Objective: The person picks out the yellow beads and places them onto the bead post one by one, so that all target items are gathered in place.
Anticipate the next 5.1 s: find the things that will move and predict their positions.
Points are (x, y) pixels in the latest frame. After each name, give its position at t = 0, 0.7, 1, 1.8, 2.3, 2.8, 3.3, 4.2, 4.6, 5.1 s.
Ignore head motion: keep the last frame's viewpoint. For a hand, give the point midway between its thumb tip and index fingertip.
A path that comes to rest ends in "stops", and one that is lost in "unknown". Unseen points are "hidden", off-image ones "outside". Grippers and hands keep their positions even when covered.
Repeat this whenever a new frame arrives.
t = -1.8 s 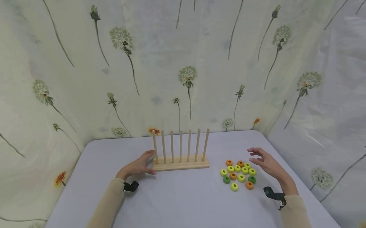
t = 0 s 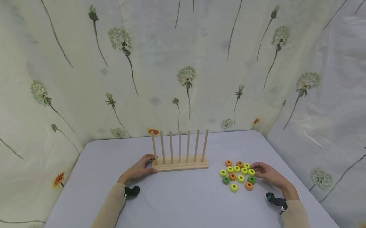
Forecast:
yellow bead: (252, 172) (251, 172) (251, 171) (252, 171) (252, 171) (251, 167) (240, 160) (223, 140) (218, 132) (212, 128)
right hand: (256, 169) (254, 170) (254, 169) (255, 169) (255, 169) (254, 165) (245, 159) (228, 139) (224, 131) (218, 127)

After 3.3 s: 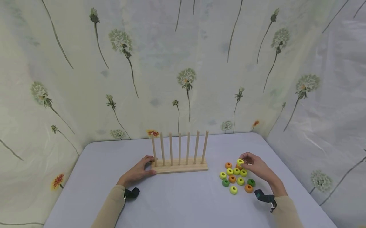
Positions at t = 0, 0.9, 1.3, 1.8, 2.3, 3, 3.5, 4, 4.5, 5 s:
yellow bead: (240, 162) (223, 141) (218, 134) (212, 129) (209, 128) (208, 130) (208, 131) (208, 131) (202, 162) (202, 162)
right hand: (244, 161) (228, 141) (224, 133) (218, 129) (216, 129) (214, 130) stops

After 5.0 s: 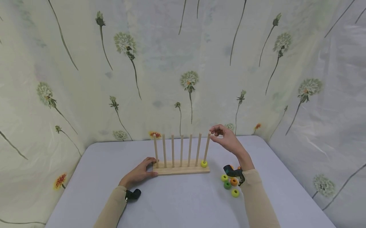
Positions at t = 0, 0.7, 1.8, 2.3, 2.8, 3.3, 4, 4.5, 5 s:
right hand: (216, 133) (225, 137) (250, 156) (254, 163) (253, 166) stops

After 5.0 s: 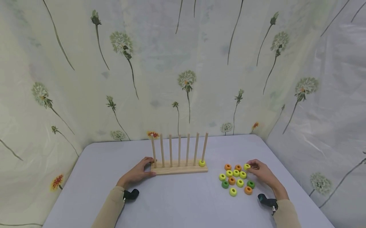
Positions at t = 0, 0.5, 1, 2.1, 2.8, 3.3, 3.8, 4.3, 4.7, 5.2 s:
yellow bead: (247, 167) (247, 163) (241, 158) (221, 140) (212, 131) (209, 131) (208, 132) (207, 132) (207, 133) (206, 137)
right hand: (251, 165) (250, 161) (244, 157) (227, 140) (218, 131) (215, 131) (214, 132) stops

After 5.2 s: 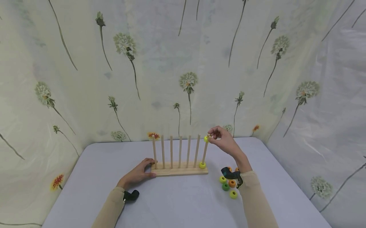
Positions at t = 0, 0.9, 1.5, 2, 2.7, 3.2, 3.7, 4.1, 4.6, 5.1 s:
yellow bead: (206, 139) (203, 162) stops
right hand: (214, 135) (217, 136) (229, 143) (239, 154) (250, 167) (250, 172) (249, 174) stops

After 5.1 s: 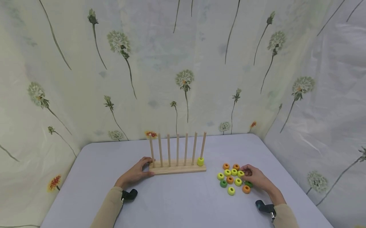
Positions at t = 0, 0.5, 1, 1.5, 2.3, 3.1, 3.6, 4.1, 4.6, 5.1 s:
yellow bead: (241, 174) (241, 173) (242, 171) (238, 167) (225, 158) (217, 140) (216, 132) (210, 130) (207, 129) (205, 130)
right hand: (246, 172) (246, 171) (246, 170) (242, 164) (230, 156) (223, 139) (221, 132) (215, 129) (213, 129) (211, 130)

